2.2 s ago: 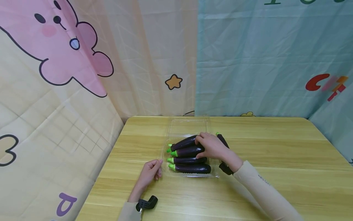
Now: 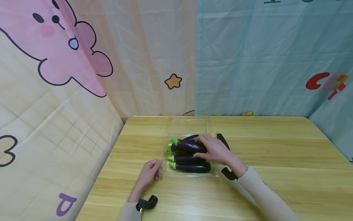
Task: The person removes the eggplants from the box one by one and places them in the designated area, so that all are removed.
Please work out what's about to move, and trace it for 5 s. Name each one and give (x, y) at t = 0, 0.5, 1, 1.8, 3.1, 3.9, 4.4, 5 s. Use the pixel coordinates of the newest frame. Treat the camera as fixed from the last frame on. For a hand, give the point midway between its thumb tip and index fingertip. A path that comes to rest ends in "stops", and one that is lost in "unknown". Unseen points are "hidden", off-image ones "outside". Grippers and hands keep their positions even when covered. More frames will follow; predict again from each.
dark purple eggplant: (190, 146) (193, 143) (200, 139) (214, 131) (234, 138) (233, 144) stops
right hand: (194, 150) (195, 149) (201, 145) (214, 139) (234, 140) (235, 144) stops

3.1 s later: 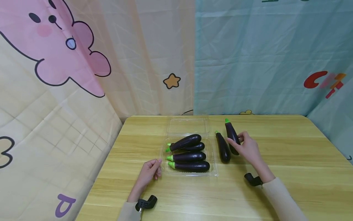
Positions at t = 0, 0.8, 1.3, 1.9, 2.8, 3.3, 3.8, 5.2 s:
dark purple eggplant: (233, 138) (232, 143) stops
right hand: (233, 139) (234, 143) (233, 145) (233, 145) (235, 148) (235, 150) (228, 135) (185, 141)

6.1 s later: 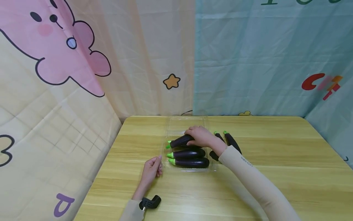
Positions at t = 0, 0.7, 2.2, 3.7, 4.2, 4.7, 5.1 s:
dark purple eggplant: (183, 141) (184, 135) (212, 123) (242, 137) (243, 141) (244, 144) (244, 144)
right hand: (185, 140) (186, 136) (212, 127) (243, 138) (243, 142) stops

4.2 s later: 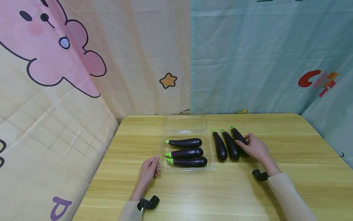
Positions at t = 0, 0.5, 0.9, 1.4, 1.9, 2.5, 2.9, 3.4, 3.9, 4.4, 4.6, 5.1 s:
right hand: (240, 141) (241, 142) (241, 143) (243, 145) (245, 143) (241, 139) (230, 136) (215, 134) (198, 131) (186, 139) (184, 141) (185, 146)

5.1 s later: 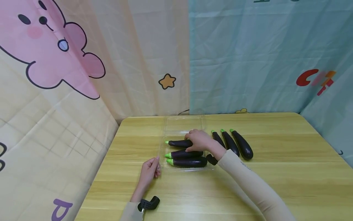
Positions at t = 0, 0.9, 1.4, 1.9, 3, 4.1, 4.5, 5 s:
dark purple eggplant: (183, 144) (182, 145) (182, 145) (182, 145) (180, 138) (182, 132) (189, 128) (206, 124)
right hand: (184, 147) (187, 147) (186, 147) (187, 147) (184, 142) (183, 136) (189, 132) (205, 126)

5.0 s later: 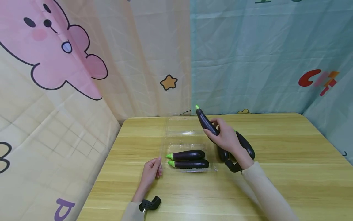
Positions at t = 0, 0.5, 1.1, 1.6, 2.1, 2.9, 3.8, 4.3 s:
dark purple eggplant: (207, 124) (223, 122) (238, 124) (247, 127) (251, 132) (253, 140) stops
right hand: (207, 127) (223, 125) (238, 128) (248, 129) (253, 133) (253, 140) (254, 146) (255, 145)

